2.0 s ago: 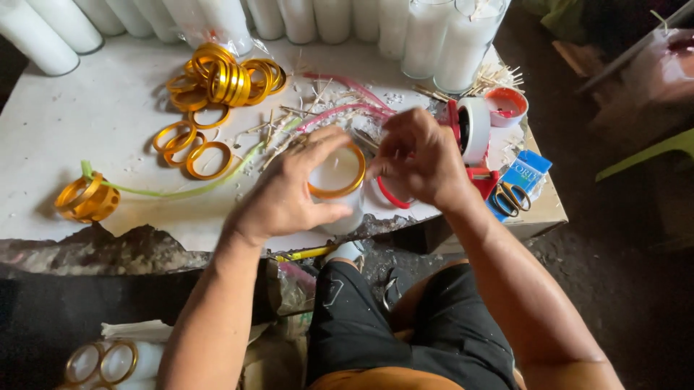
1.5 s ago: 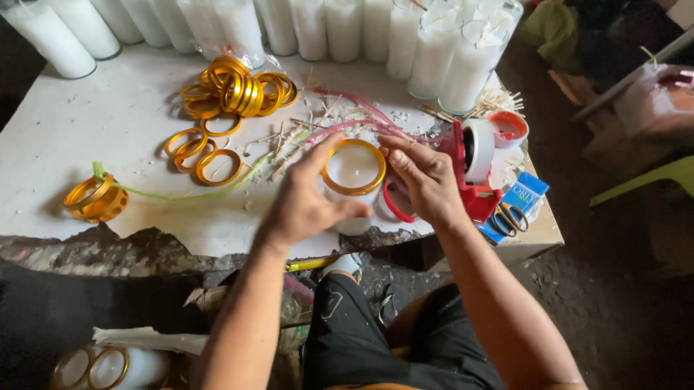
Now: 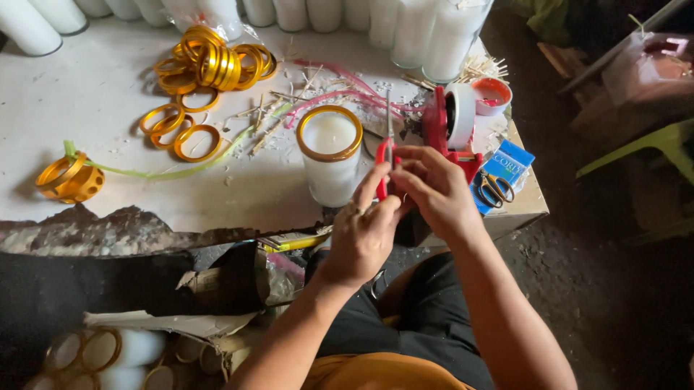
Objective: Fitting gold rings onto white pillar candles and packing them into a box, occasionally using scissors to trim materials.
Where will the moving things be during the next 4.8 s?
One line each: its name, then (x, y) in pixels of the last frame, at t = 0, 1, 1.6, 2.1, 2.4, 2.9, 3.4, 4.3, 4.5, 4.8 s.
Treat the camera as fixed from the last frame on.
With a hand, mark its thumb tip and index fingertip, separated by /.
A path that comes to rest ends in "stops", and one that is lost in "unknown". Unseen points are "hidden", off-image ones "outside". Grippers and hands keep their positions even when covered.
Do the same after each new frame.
white glass candle with gold rim: (331, 155) (331, 155) (338, 164) (336, 160) (335, 160) (335, 164) (331, 170) (334, 150) stops
red-handled scissors: (387, 157) (392, 239) (421, 194) (414, 191) (400, 204) (396, 197) (407, 168) (367, 133) stops
left hand: (404, 204)/(400, 198) (401, 318)/(404, 241) (353, 134)/(353, 119) (352, 114)/(356, 119) (352, 113)/(354, 116) (352, 114)/(353, 115) (342, 119)/(352, 115) (355, 178)/(309, 91) (358, 168)/(320, 99) (353, 166)/(316, 99)
right hand: (397, 170)/(393, 150) (403, 235)/(384, 185) (393, 203)/(390, 196) (379, 191)/(391, 199) (359, 196)/(361, 184) (371, 198)/(379, 206) (364, 178)/(372, 165) (365, 103)/(354, 94) (352, 126)/(344, 94) (352, 125)/(345, 98)

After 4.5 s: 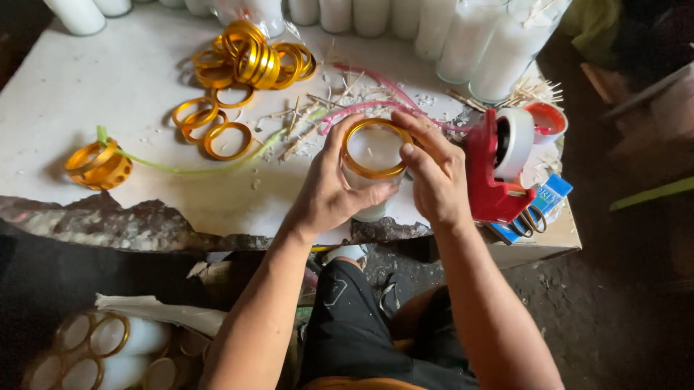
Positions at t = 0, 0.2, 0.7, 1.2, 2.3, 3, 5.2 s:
white glass candle with gold rim: (375, 168) (372, 169) (229, 303) outside (147, 332) stops
right hand: (400, 150)/(395, 113) (400, 149)/(394, 117) (407, 322)/(399, 301) (399, 308)/(399, 293) (386, 303)/(378, 299) (385, 284)/(377, 276) (368, 281)/(365, 275)

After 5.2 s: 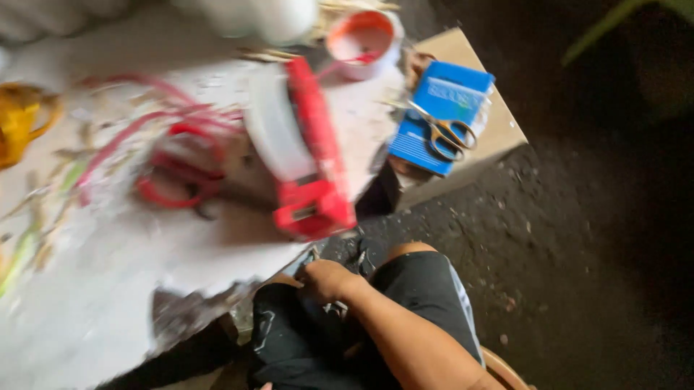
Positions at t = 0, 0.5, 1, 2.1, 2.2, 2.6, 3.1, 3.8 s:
white glass candle: (284, 15) (284, 15) (284, 15) (284, 15) (284, 15) (284, 15) (284, 15) (57, 67)
right hand: (296, 292)/(296, 283) (295, 278)/(298, 276) (313, 281)/(315, 276) (332, 276)/(323, 266) (335, 276)/(324, 275) (304, 284)/(299, 277) (296, 282)/(291, 269) (309, 284)/(305, 278)

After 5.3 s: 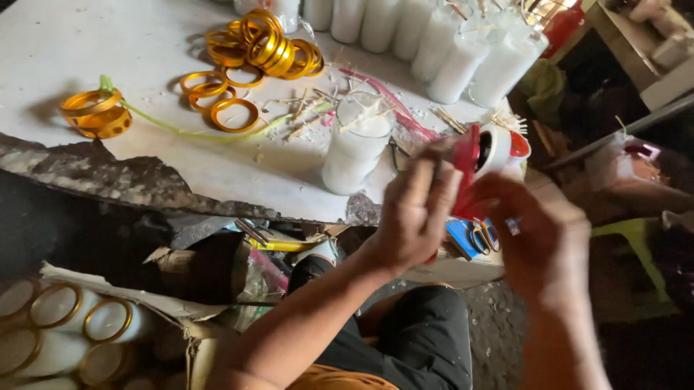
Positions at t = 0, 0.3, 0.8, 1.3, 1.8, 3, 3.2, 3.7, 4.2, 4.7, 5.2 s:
red-handled scissors: (453, 195) (391, 213) (445, 162) (417, 167) (420, 140) (388, 145) (388, 145) (388, 145) (388, 145) (400, 168) (400, 166)
white glass candle: (356, 144) (356, 144) (358, 140) (363, 140) (362, 140) (358, 146) (357, 144) (356, 144) (359, 147) (357, 143) (365, 134)
wooden wick-holder sticks: (364, 116) (364, 116) (364, 116) (374, 98) hidden hidden hidden hidden hidden hidden hidden
left hand: (450, 174)/(453, 144) (398, 178)/(394, 151) (372, 175)/(323, 124) (377, 174)/(333, 126) (372, 176)/(327, 128) (367, 176)/(328, 125) (367, 174)/(329, 124) (366, 175)/(331, 124) (369, 178)/(335, 124) (374, 163)/(358, 138) (374, 168)/(367, 134)
right hand: (476, 210)/(476, 182) (397, 263)/(392, 200) (443, 188)/(448, 145) (413, 193)/(407, 156) (424, 171)/(424, 125) (405, 71)/(406, 75) (405, 68)/(409, 50) (357, 100)/(365, 108) (383, 92)/(385, 96) (396, 184)/(406, 160) (400, 185)/(402, 160)

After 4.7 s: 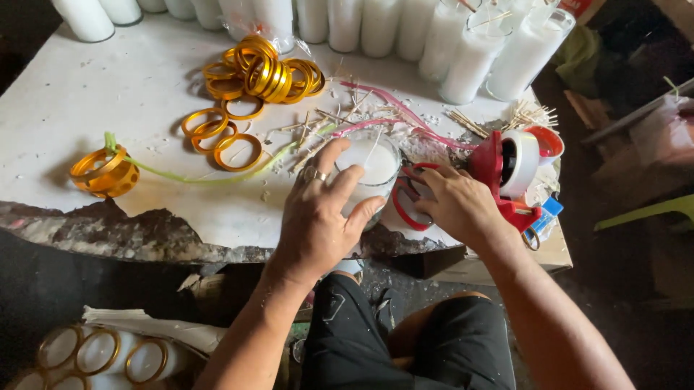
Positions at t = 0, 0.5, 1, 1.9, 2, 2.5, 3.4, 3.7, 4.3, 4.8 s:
red-handled scissors: (414, 195) (415, 190) (456, 174) (442, 171) (439, 168) (455, 175) (424, 216) (438, 218) stops
white glass candle: (363, 179) (371, 168) (375, 166) (369, 177) (369, 177) (369, 177) (369, 177) (369, 177) (369, 177) (337, 210)
gold ring: (237, 152) (237, 152) (237, 152) (237, 152) (237, 152) (237, 152) (240, 157) (235, 151) (362, 308) (404, 289)
left hand: (383, 201)/(362, 176) (383, 205)/(371, 171) (386, 198)/(374, 165) (387, 128)/(385, 86) (387, 124)/(387, 85) (373, 55)/(373, 7) (245, 177)/(245, 171) (231, 157)/(231, 151) (365, 267)/(346, 225) (351, 242)/(307, 171)
right hand: (413, 207)/(421, 179) (417, 208)/(416, 179) (441, 207)/(444, 166) (450, 196)/(433, 153) (445, 189)/(428, 150) (447, 184)/(456, 181) (417, 246)/(423, 219) (413, 266)/(419, 240) (384, 312)/(374, 299) (429, 298)/(425, 269)

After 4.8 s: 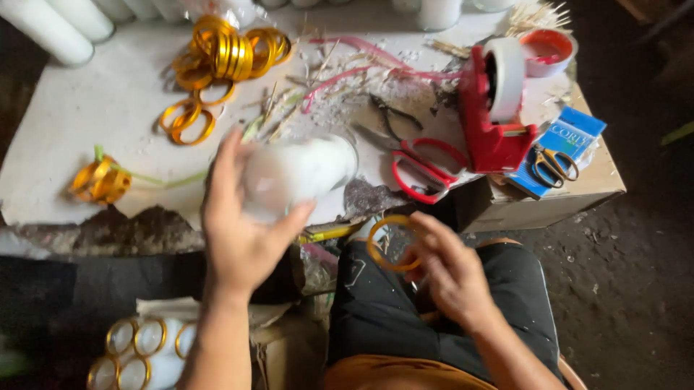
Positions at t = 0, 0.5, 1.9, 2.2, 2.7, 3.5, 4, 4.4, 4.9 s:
white glass candle: (298, 173) (294, 208) (296, 209) (305, 212) (307, 212) (309, 209) (320, 221) (310, 217) (295, 200)
gold ring: (395, 243) (276, 234) (348, 188) (350, 168) (356, 108) (290, 219) (350, 136) (317, 187) (338, 144)
left hand: (309, 202)/(244, 138) (306, 257)/(238, 240) (311, 256)/(239, 232) (314, 259)/(247, 228) (311, 258)/(255, 231) (314, 256)/(254, 234) (312, 260)/(268, 238) (307, 256)/(260, 227) (320, 222)/(291, 153)
right hand: (421, 248)/(416, 219) (313, 242)/(300, 194) (330, 222)/(336, 166) (325, 195)/(339, 132) (352, 147)/(367, 94) (324, 173)/(334, 127) (340, 156)/(357, 96) (351, 168)/(345, 116) (340, 167)/(369, 113)

